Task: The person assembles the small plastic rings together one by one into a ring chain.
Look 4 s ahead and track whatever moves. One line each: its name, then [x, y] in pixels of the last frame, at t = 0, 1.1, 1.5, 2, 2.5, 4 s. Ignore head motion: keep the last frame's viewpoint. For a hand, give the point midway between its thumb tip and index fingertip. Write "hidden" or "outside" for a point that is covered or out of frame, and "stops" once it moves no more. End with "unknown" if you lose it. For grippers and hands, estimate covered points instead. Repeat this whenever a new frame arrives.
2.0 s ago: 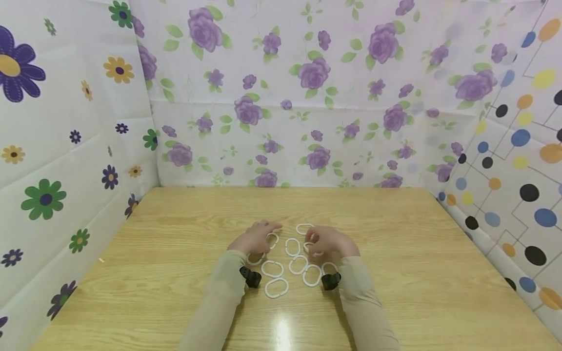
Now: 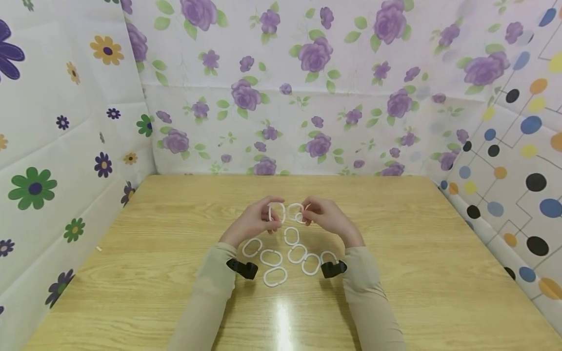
white plastic ring: [277, 213] [278, 214] [278, 214] [281, 216] [281, 222] [290, 235]
white plastic ring: [296, 212] [291, 212] [290, 211] [290, 212] [294, 217] [287, 223]
left hand: [281, 211] [283, 211] [283, 212] [285, 213] [284, 218] [282, 233]
right hand: [298, 211] [292, 213] [291, 213] [291, 211] [292, 209] [282, 217]

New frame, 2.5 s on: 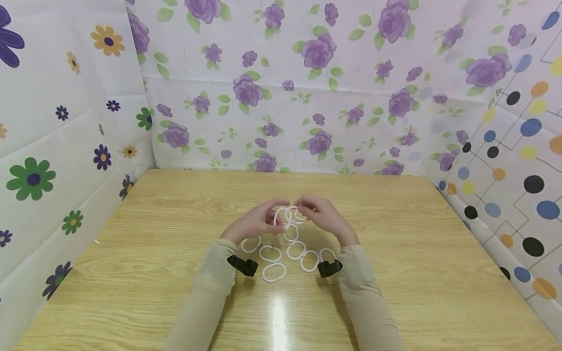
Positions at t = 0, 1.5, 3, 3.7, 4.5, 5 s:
white plastic ring: [282, 218] [290, 232] [280, 235] [269, 231] [272, 234] [274, 235]
white plastic ring: [294, 214] [287, 220] [281, 217] [273, 215] [276, 220] [277, 220]
left hand: [285, 215] [282, 230] [270, 224] [263, 222] [266, 225] [266, 226]
right hand: [292, 207] [282, 214] [281, 234] [290, 223] [285, 221] [286, 219]

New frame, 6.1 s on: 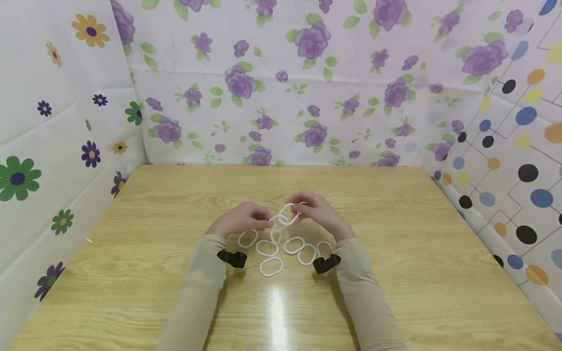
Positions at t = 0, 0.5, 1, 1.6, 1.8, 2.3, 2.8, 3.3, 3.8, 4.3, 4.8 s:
white plastic ring: [289, 214] [289, 207] [282, 210] [280, 210] [280, 210] [283, 211] [283, 210] [282, 211] [280, 211] [278, 211] [276, 216]
white plastic ring: [299, 210] [299, 210] [299, 210] [299, 210] [300, 207] [308, 212] [309, 214] [309, 214] [305, 211] [305, 223] [301, 221]
right hand: [286, 204] [289, 199] [284, 203] [293, 203] [298, 208] [314, 218] [314, 220] [312, 218] [309, 210] [305, 214] [299, 212]

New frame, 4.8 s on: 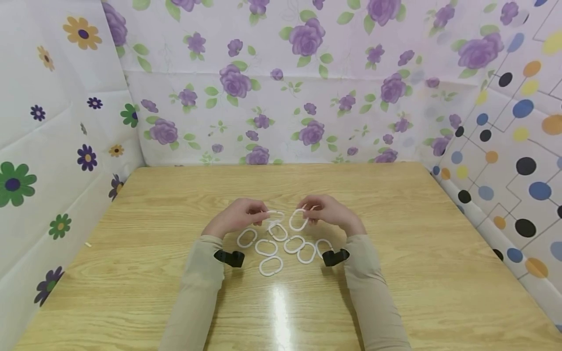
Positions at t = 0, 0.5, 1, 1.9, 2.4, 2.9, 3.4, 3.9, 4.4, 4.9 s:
white plastic ring: [274, 215] [275, 219] [277, 224] [279, 224] [278, 231] [277, 227] [274, 217] [272, 213] stops
white plastic ring: [299, 219] [293, 220] [290, 222] [285, 222] [285, 224] [282, 213] [278, 207] [275, 199] stops
white plastic ring: [294, 245] [294, 245] [294, 245] [294, 245] [294, 245] [294, 245] [294, 245] [294, 245] [294, 243] [294, 232]
left hand: [266, 216] [268, 218] [272, 220] [272, 222] [272, 222] [271, 219] [268, 208] [265, 201] stops
right hand: [297, 210] [291, 209] [288, 213] [283, 214] [282, 213] [284, 206] [284, 207] [287, 218] [293, 241] [292, 231]

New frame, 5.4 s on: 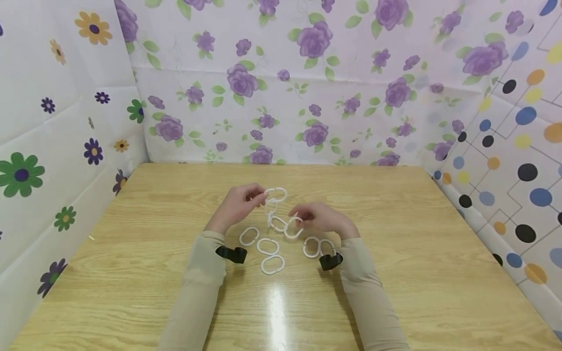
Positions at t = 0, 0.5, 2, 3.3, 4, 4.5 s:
white plastic ring: [278, 224] [279, 225] [281, 228] [280, 228] [276, 228] [290, 233]
white plastic ring: [270, 220] [271, 221] [279, 227] [277, 227] [270, 227] [282, 230]
white plastic ring: [271, 207] [273, 208] [280, 231] [280, 232] [270, 220] [277, 218]
white plastic ring: [276, 195] [277, 197] [284, 219] [279, 219] [270, 203] [271, 202]
white plastic ring: [293, 227] [295, 223] [294, 214] [283, 204] [275, 189] [275, 189]
left hand: [265, 196] [267, 198] [279, 213] [272, 207] [265, 194] [265, 193]
right hand: [291, 220] [293, 214] [290, 204] [287, 199] [283, 231] [295, 236]

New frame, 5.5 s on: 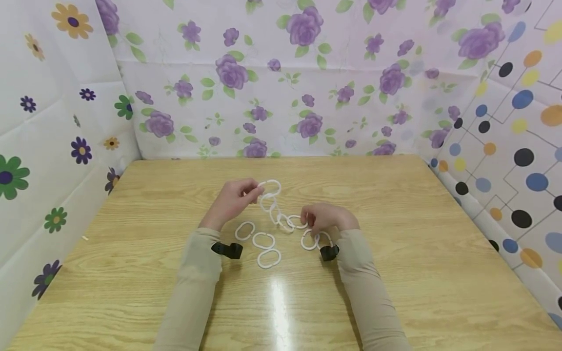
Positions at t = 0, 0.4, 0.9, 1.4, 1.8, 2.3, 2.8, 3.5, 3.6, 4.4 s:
white plastic ring: [275, 214] [275, 216] [272, 219] [269, 223] [267, 225] [268, 225] [274, 229] [281, 227] stops
white plastic ring: [267, 202] [268, 204] [267, 206] [268, 212] [266, 216] [268, 217] [269, 228] [273, 225] [273, 224] [269, 218]
white plastic ring: [270, 189] [272, 191] [272, 193] [271, 198] [272, 202] [275, 203] [277, 215] [276, 211] [276, 211] [264, 203]
white plastic ring: [310, 239] [314, 239] [311, 239] [297, 228] [289, 207] [285, 205] [282, 204] [279, 199] [279, 199] [267, 190]
left hand: [259, 192] [262, 194] [262, 197] [264, 201] [264, 203] [269, 206] [275, 215] [267, 204] [266, 203] [257, 192]
right hand: [305, 228] [308, 225] [307, 228] [294, 217] [287, 197] [283, 197] [280, 199] [281, 192] [281, 192] [272, 209]

